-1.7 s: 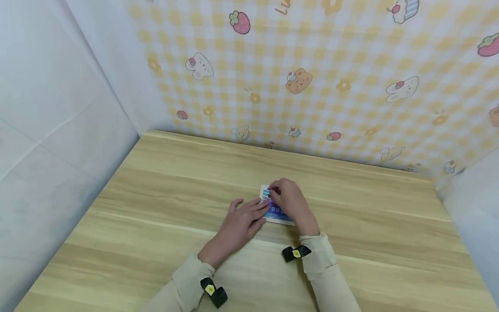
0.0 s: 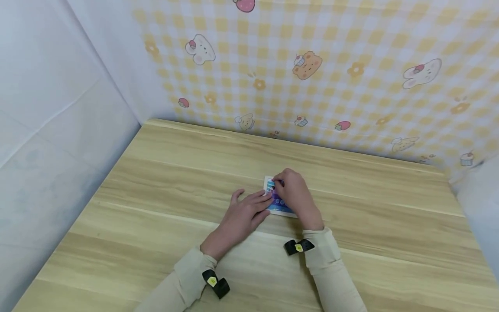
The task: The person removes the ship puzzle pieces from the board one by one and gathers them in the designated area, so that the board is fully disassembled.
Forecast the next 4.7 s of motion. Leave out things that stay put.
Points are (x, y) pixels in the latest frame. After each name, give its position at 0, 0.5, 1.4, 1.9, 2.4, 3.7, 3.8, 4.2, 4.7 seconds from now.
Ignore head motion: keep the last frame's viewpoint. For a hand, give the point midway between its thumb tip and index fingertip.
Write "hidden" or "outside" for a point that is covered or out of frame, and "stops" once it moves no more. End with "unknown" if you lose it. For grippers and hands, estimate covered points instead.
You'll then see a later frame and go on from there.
teal and white striped puzzle piece: (270, 185) (270, 185) (270, 185) (270, 185) (270, 184) (272, 185) (277, 180) (315, 193) (319, 195)
right hand: (272, 182) (271, 179) (271, 177) (269, 176) (270, 178) (271, 178) (277, 175) (315, 189) (321, 191)

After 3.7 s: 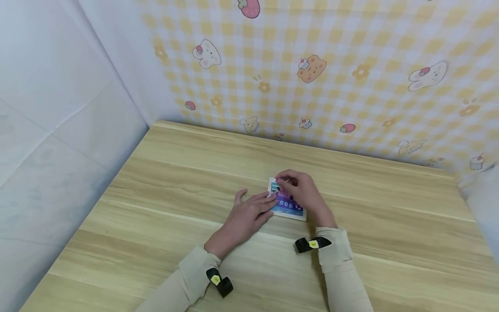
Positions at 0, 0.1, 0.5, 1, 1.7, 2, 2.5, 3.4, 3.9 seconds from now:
teal and white striped puzzle piece: (276, 186) (281, 182) (319, 196) (324, 197) (326, 198) stops
right hand: (276, 179) (281, 177) (319, 191) (325, 193) (325, 194) (325, 193) (325, 195) (325, 195) (328, 188)

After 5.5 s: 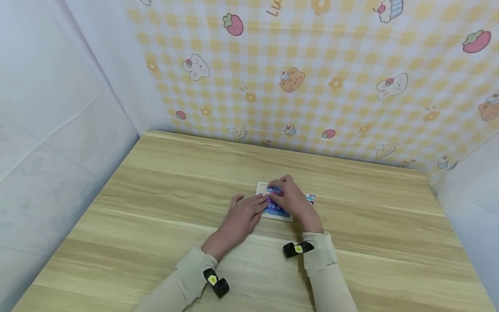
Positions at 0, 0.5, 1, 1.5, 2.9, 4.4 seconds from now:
blue puzzle piece with cabin windows: (274, 189) (277, 188) (284, 182) (343, 195) (332, 200) (333, 200)
right hand: (265, 192) (271, 189) (285, 180) (344, 195) (333, 198) (330, 202)

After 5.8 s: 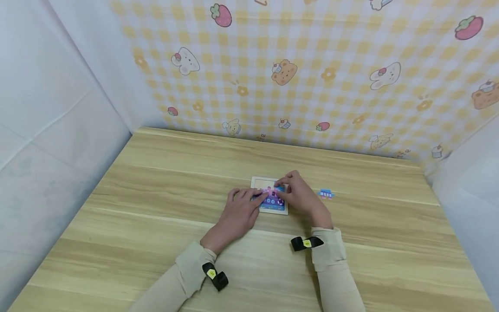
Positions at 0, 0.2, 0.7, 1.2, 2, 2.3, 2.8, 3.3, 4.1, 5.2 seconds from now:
light blue sky puzzle piece: (281, 187) (281, 187) (284, 178) (351, 193) (349, 196) stops
left hand: (262, 201) (263, 201) (262, 201) (262, 201) (262, 200) (263, 200) (262, 201) (253, 195) stops
right hand: (274, 190) (273, 190) (282, 176) (350, 190) (349, 194) (349, 194) (353, 191) (351, 187) (250, 193) (253, 189)

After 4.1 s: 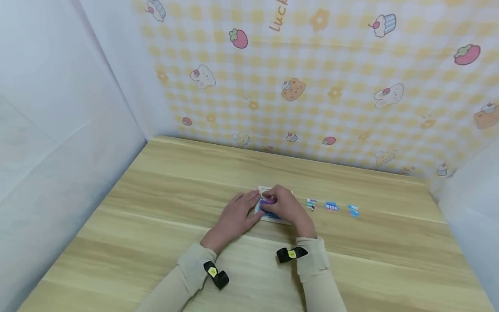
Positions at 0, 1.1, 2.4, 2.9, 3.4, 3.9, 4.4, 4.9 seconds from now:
purple ship bow puzzle piece: (265, 202) (267, 198) (312, 218) stops
pink ship body puzzle piece: (277, 202) (277, 202) (277, 202) (277, 202) (277, 202) (275, 201) (277, 200) (305, 197)
right hand: (258, 201) (261, 196) (311, 216) (312, 216) (299, 200) (269, 201) (269, 199) (302, 194)

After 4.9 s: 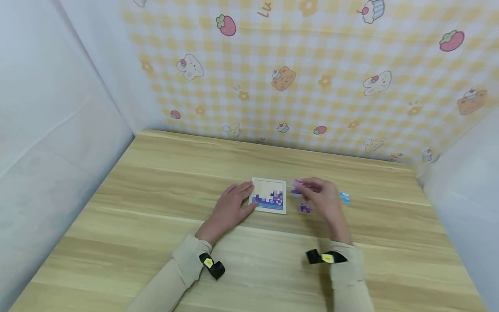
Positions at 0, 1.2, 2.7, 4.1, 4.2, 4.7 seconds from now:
pink ship body puzzle piece: (298, 187) (326, 208) stops
purple and pink ship stern puzzle piece: (278, 195) (278, 195) (276, 194) (289, 190) (298, 192) (347, 216)
right hand: (295, 185) (326, 206) (272, 197) (291, 188) (301, 190) (350, 214)

